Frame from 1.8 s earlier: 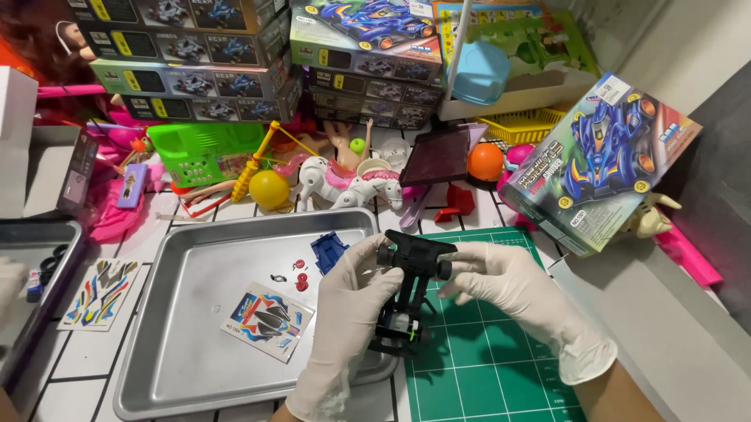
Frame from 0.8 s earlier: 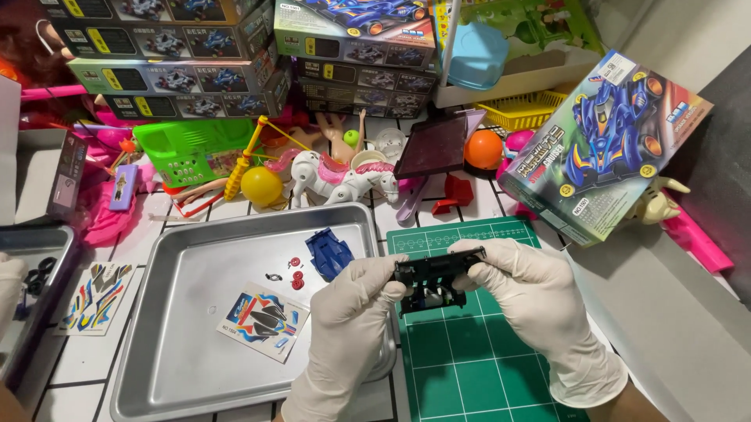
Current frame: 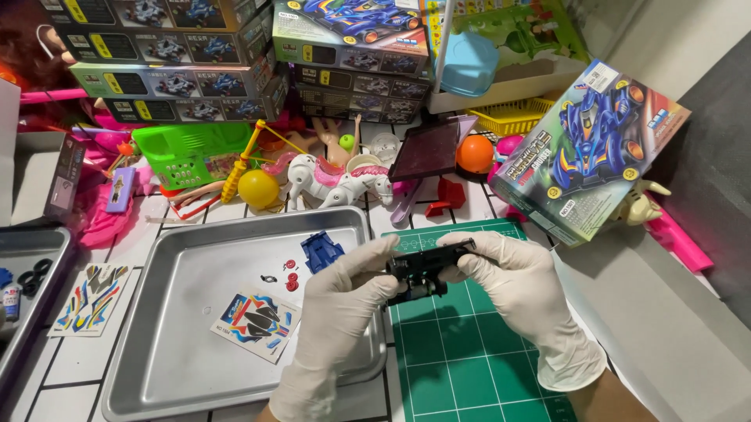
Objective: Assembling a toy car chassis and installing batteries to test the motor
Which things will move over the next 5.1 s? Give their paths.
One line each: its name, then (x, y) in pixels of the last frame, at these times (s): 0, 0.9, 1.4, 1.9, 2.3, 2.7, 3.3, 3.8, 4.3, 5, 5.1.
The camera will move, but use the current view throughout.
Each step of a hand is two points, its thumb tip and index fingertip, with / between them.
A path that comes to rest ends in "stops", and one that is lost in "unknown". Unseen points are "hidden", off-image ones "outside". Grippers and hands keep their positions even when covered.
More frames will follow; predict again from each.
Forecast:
black toy car chassis: (425, 271) (423, 287) (419, 269) (419, 271) (420, 268) (417, 273) (416, 282) (415, 260) (415, 265) (425, 260) (425, 260)
left hand: (392, 274)/(388, 244) (402, 284)/(400, 281) (393, 277)/(385, 251) (392, 281)/(380, 255) (396, 278)/(387, 253) (396, 278)/(382, 248) (386, 268)/(384, 280) (389, 268)/(380, 245) (396, 272)/(384, 247) (405, 272)/(394, 245) (404, 272)/(394, 247)
right hand: (458, 259)/(445, 242) (453, 273)/(443, 254) (451, 262)/(442, 240) (450, 270)/(443, 249) (452, 263)/(443, 242) (446, 271)/(438, 246) (446, 264)/(434, 252) (442, 263)/(430, 239) (449, 256)/(432, 243) (451, 259)/(440, 242) (452, 262)/(441, 243)

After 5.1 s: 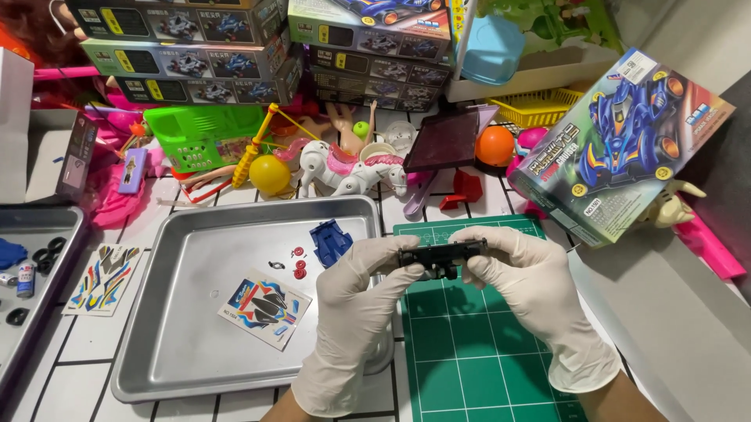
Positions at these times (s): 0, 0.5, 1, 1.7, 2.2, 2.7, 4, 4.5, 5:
black toy car chassis: (441, 258) (438, 261) (435, 298) (449, 277) (455, 282) (457, 276) (433, 296) (431, 286) (428, 279)
left hand: (419, 269)/(409, 244) (414, 275)/(408, 244) (409, 304)/(402, 285) (431, 307)/(419, 287) (434, 320)/(420, 293) (432, 305)/(417, 292) (419, 275)/(405, 258) (433, 267)/(412, 240) (431, 281)/(433, 272)
right hand: (468, 260)/(457, 239) (466, 263)/(453, 241) (457, 288)/(450, 250) (426, 305)/(453, 228) (419, 311)/(466, 214) (427, 312)/(465, 222) (452, 275)/(449, 256) (442, 268)/(444, 249) (469, 254)/(461, 238)

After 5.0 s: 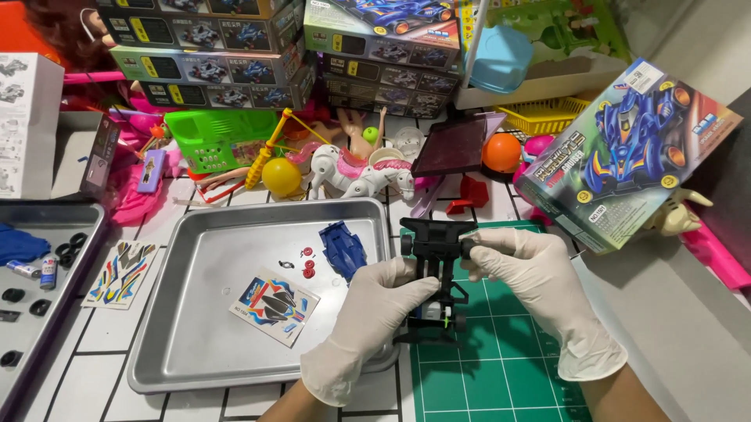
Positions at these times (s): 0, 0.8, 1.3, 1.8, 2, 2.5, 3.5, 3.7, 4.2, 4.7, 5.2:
black toy car chassis: (434, 279) (436, 281) (440, 270) (437, 280) (436, 278) (398, 259) (419, 292) (411, 300) (390, 295) (366, 288) (338, 281)
left hand: (436, 281)/(439, 273) (439, 281)/(438, 279) (437, 283)/(433, 276) (440, 284)/(438, 283) (439, 282)/(434, 285) (394, 250)/(406, 239) (422, 256)/(436, 263) (366, 257)/(370, 266) (78, 248)/(89, 249) (73, 259)/(83, 268) (37, 291)/(50, 279)
right hand: (474, 255)/(467, 240) (481, 238)/(470, 233) (480, 242)/(475, 230) (477, 248)/(473, 230) (474, 247)/(471, 228) (621, 243)/(485, 171) (228, 253)/(214, 203) (214, 278)/(193, 256) (135, 244)/(113, 237) (79, 253)/(64, 247) (58, 196)/(71, 235)

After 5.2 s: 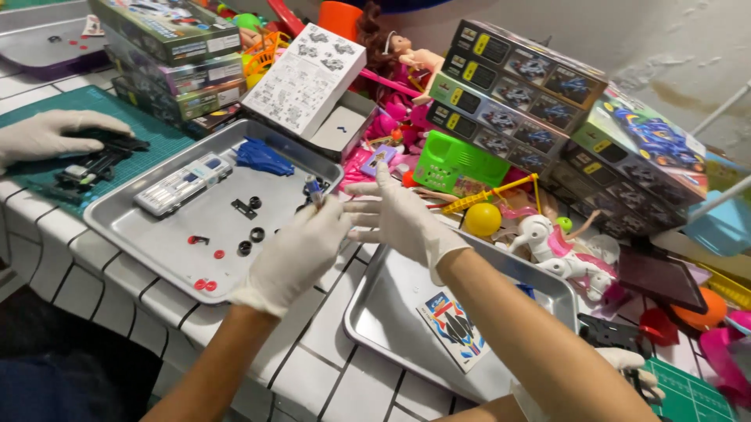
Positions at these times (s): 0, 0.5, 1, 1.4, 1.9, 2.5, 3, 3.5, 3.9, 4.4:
black toy car chassis: (616, 358) (632, 367) (643, 370) (651, 373) (682, 381) (687, 396) (676, 403) (646, 389) (662, 394) (669, 402)
blue and white AA battery: hidden hidden (483, 219) outside hidden hidden (729, 404) outside outside outside
blue and white AA battery: hidden hidden hidden (744, 406) (721, 406) (697, 406) (689, 392) (703, 341) stops
left hand: (327, 220)/(338, 217) (373, 275)/(394, 269) (399, 289)/(400, 289) (695, 384)/(678, 372) (703, 402)/(692, 376) (687, 366)/(709, 391) (691, 387)/(692, 385) (644, 364)/(652, 367) (670, 376)/(672, 377) (675, 377)/(682, 385)
right hand: (380, 162)/(345, 189) (339, 232)/(320, 251) (465, 251)/(434, 232) (740, 379)/(711, 367) (681, 417)/(658, 387) (722, 402)/(713, 369) (738, 416)/(709, 375) outside outside outside

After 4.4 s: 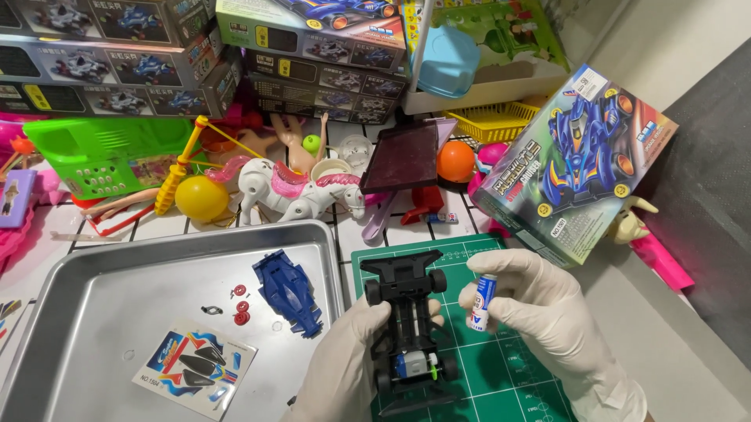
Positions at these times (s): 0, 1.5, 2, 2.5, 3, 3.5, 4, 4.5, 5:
black toy car chassis: (408, 324) (418, 332) (418, 333) (426, 340) (433, 348) (422, 339) (413, 330) (402, 326) (407, 328)
blue and white AA battery: (482, 302) (492, 343) (504, 342) (520, 328) (535, 317) (513, 316) (442, 338) (407, 328) (406, 327)
left hand: (397, 300)/(424, 288) (403, 309)/(435, 306) (406, 310)/(435, 305) (406, 318)/(443, 303) (415, 325)/(452, 311) (403, 319)/(445, 312) (398, 313)/(377, 303) (392, 301)/(425, 293) (394, 303)/(426, 295)
right hand: (489, 301)/(472, 266) (520, 355)/(484, 327) (514, 321)/(499, 332) (538, 311)/(512, 318) (556, 302)/(520, 286) (518, 300)/(511, 285) (451, 354)/(425, 315) (413, 354)/(412, 325) (417, 352)/(409, 326)

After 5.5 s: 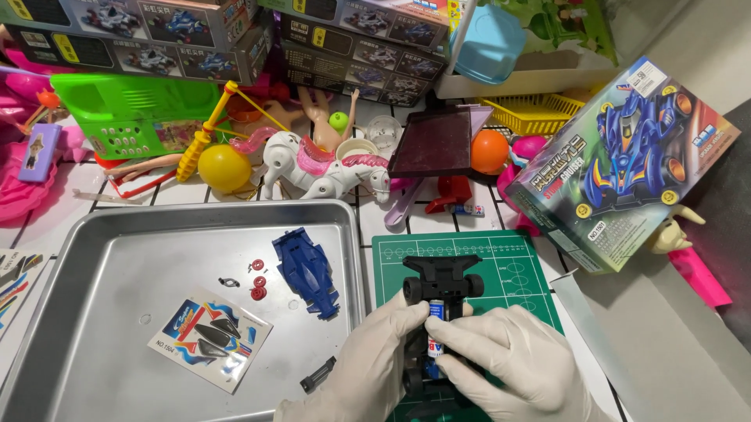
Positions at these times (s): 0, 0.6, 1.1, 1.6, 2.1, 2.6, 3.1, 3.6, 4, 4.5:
black toy car chassis: (439, 325) (441, 319) (444, 321) (447, 321) (447, 321) (412, 299) (406, 308) (416, 307) (425, 313) (419, 304)
blue and white AA battery: (435, 327) (437, 320) (441, 322) (442, 321) (437, 315) (399, 286) (393, 289) (405, 295) (416, 302) (409, 299)
blue and white AA battery: (467, 210) (467, 210) (467, 210) (467, 210) (467, 210) (467, 210) (469, 230) (471, 255) (473, 278) (522, 302)
left hand: (431, 303)/(463, 286) (434, 301)/(459, 275) (440, 302)/(464, 280) (438, 299)/(468, 283) (455, 318)/(469, 294) (411, 283)/(439, 268) (407, 290)/(429, 273) (404, 296)/(427, 260) (419, 298)/(441, 274) (417, 291)/(433, 281)
right hand: (440, 353)/(437, 319) (442, 345)/(439, 317) (446, 343)/(440, 317) (442, 332)/(451, 312) (509, 293)/(522, 276) (541, 261)/(540, 243) (474, 228)/(465, 225) (467, 228)/(461, 219) (478, 281)/(471, 247) (538, 292)/(521, 269)

